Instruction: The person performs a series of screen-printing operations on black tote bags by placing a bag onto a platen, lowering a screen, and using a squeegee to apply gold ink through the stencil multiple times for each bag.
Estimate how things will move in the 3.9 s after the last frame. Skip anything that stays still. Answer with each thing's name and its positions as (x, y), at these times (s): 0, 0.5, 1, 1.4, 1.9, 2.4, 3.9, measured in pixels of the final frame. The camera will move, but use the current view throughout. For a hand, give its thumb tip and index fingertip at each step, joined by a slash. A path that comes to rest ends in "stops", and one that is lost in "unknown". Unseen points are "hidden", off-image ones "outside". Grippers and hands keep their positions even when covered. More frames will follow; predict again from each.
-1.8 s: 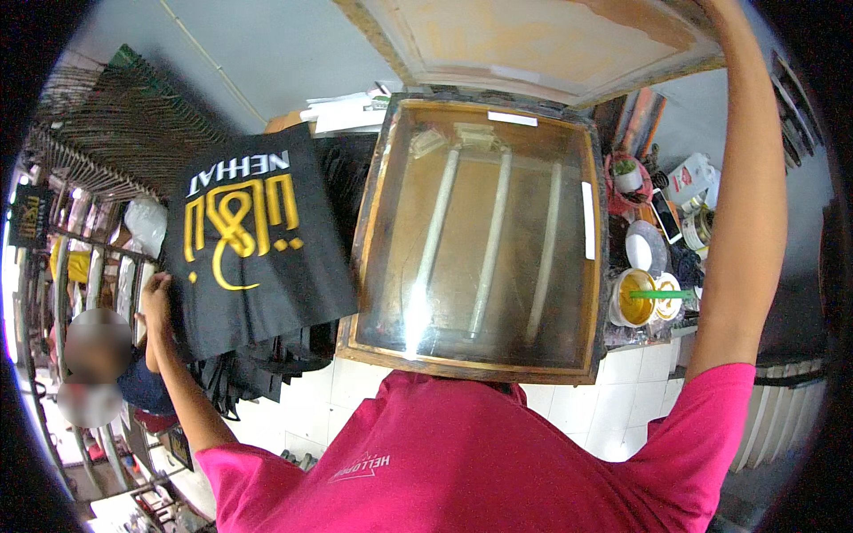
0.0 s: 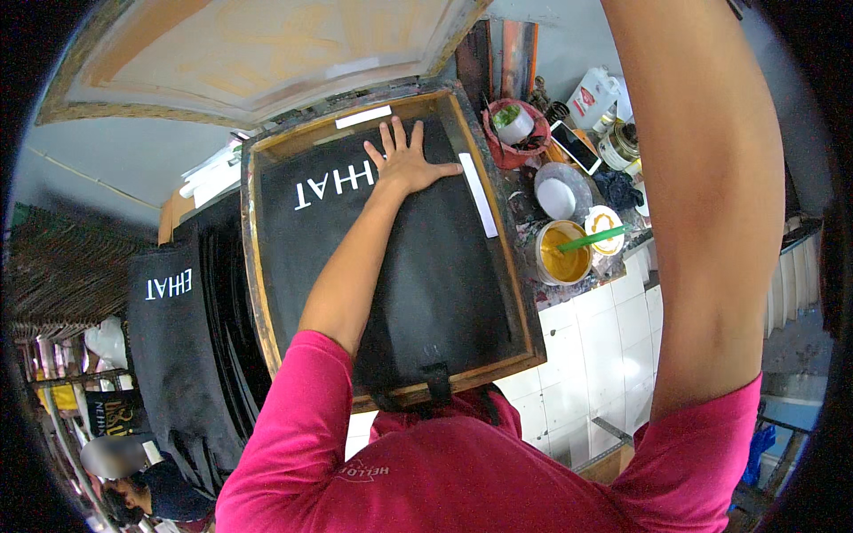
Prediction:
hinged screen-printing frame: hidden hidden (275, 65) (349, 240) (364, 235) (372, 233) (361, 241)
wooden squeegee: hidden hidden hidden (350, 315) (377, 339) (348, 180) (377, 346)
left hand: (462, 173)/(413, 124) (463, 166)/(409, 119) (447, 120)/(399, 90) (342, 382)/(359, 377) (365, 385)/(378, 373) (364, 386)/(380, 376) (331, 368)/(323, 349)

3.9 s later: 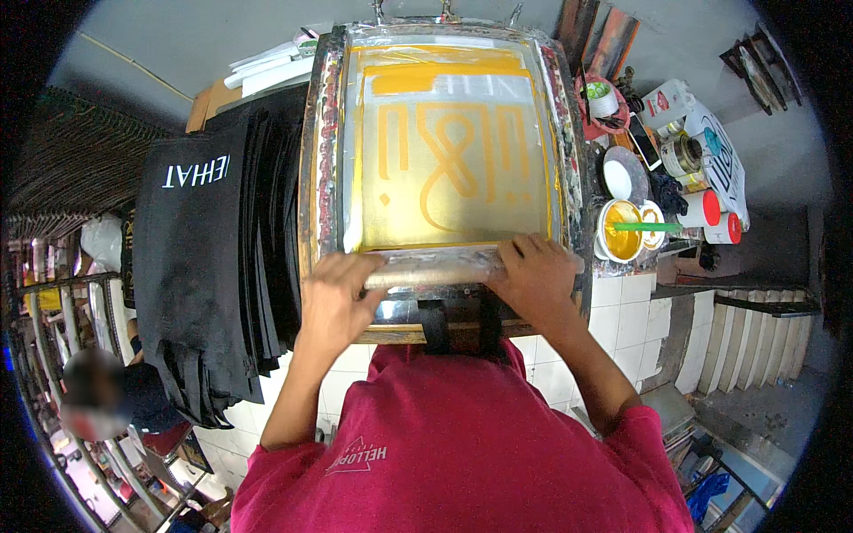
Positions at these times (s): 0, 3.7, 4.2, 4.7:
black tote bag with white lettering: (193, 253) (458, 186) (456, 180) (487, 175)
left hand: (382, 286)/(380, 263) (545, 125)/(505, 64) (549, 119)/(504, 61) (544, 60)/(505, 26)

